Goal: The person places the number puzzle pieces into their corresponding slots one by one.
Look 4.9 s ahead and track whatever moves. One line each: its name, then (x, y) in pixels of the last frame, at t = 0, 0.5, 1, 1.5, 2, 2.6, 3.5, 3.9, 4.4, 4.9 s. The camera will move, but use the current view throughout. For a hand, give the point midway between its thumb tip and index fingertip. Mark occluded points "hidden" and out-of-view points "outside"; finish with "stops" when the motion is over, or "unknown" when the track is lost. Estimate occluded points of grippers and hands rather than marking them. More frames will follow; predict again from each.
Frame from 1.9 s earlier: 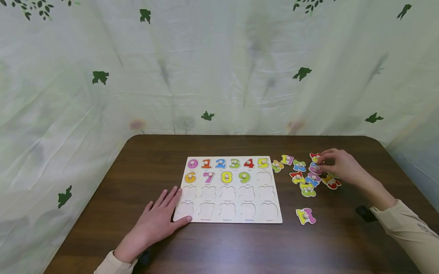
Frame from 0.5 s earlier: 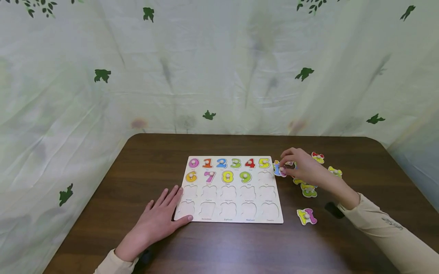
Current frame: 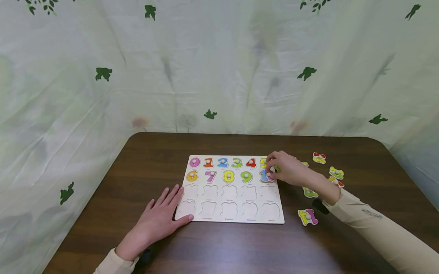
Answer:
yellow and red number 11 piece: (299, 178) (299, 178) (299, 178) (299, 178) (299, 178) (299, 178) (298, 179) (296, 179) (275, 178) (241, 182)
right hand: (262, 177) (261, 178) (276, 166) (299, 167) (309, 172) (303, 171) (292, 180) (290, 179) (269, 180) (235, 184)

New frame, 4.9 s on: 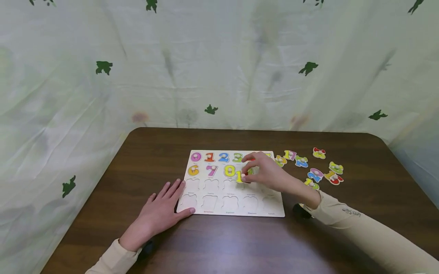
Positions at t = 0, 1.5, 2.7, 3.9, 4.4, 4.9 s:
yellow and red number 11 piece: (242, 177) (192, 185) stops
right hand: (236, 179) (185, 184) (201, 173) (270, 168) (293, 159) (298, 159)

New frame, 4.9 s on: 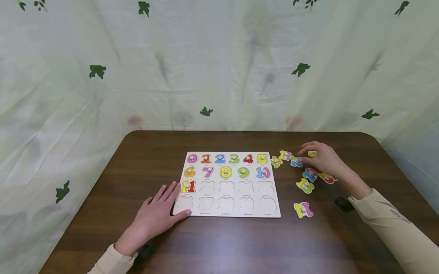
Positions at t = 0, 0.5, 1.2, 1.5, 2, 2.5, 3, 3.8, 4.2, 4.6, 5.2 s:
green and blue number 12 piece: (296, 161) (296, 162) (284, 164) (270, 167) (240, 175) (218, 180) (207, 186) stops
right hand: (292, 159) (291, 161) (279, 163) (264, 166) (234, 175) (211, 180) (201, 185) (207, 178) (226, 166) (252, 159) (288, 168)

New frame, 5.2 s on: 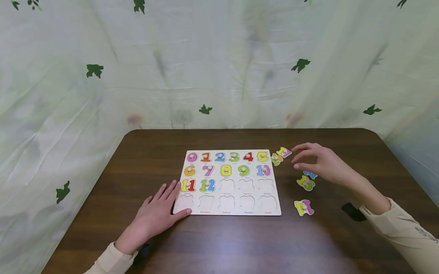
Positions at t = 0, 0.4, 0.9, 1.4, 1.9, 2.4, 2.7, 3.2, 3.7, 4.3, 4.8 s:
yellow and green number 13 piece: (306, 183) (306, 183) (304, 182) (285, 175) (252, 181) (228, 184) stops
right hand: (287, 167) (299, 176) (297, 182) (278, 176) (245, 181) (223, 183) (219, 186) (228, 178) (249, 175) (282, 191) (298, 208)

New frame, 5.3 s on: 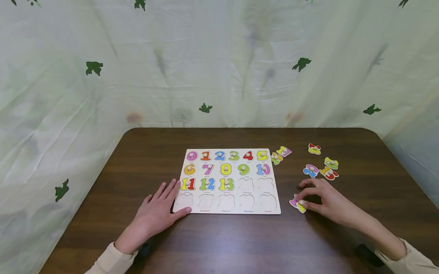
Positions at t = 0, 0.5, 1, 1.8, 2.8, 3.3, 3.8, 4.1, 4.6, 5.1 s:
pink and yellow number 14 piece: (298, 203) (300, 204) (281, 191) (246, 184) stops
orange and red number 15 piece: (329, 174) (329, 174) (329, 174) (329, 174) (329, 174) (329, 174) (329, 173) (329, 173) (309, 172) (276, 181)
right hand: (293, 203) (293, 204) (276, 192) (241, 184) (274, 167) (306, 163) (322, 172) (323, 173) (302, 173) (270, 182)

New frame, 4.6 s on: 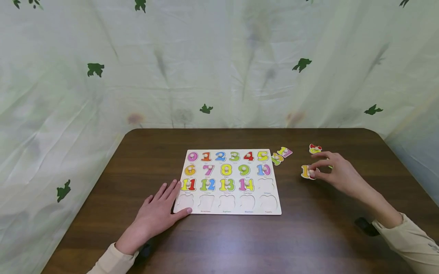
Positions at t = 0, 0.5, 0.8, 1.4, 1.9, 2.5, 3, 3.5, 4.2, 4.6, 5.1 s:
orange and red number 15 piece: (309, 172) (276, 181) (266, 184) stops
green and orange number 16 piece: (277, 159) (277, 159) (277, 159) (277, 159) (277, 160) (280, 161) (263, 175) (230, 190) (190, 197) (186, 201) (185, 201)
right hand: (303, 174) (271, 183) (261, 185) (271, 165) (270, 159) (274, 161) (259, 176) (225, 191) (184, 198) (179, 201) (191, 193)

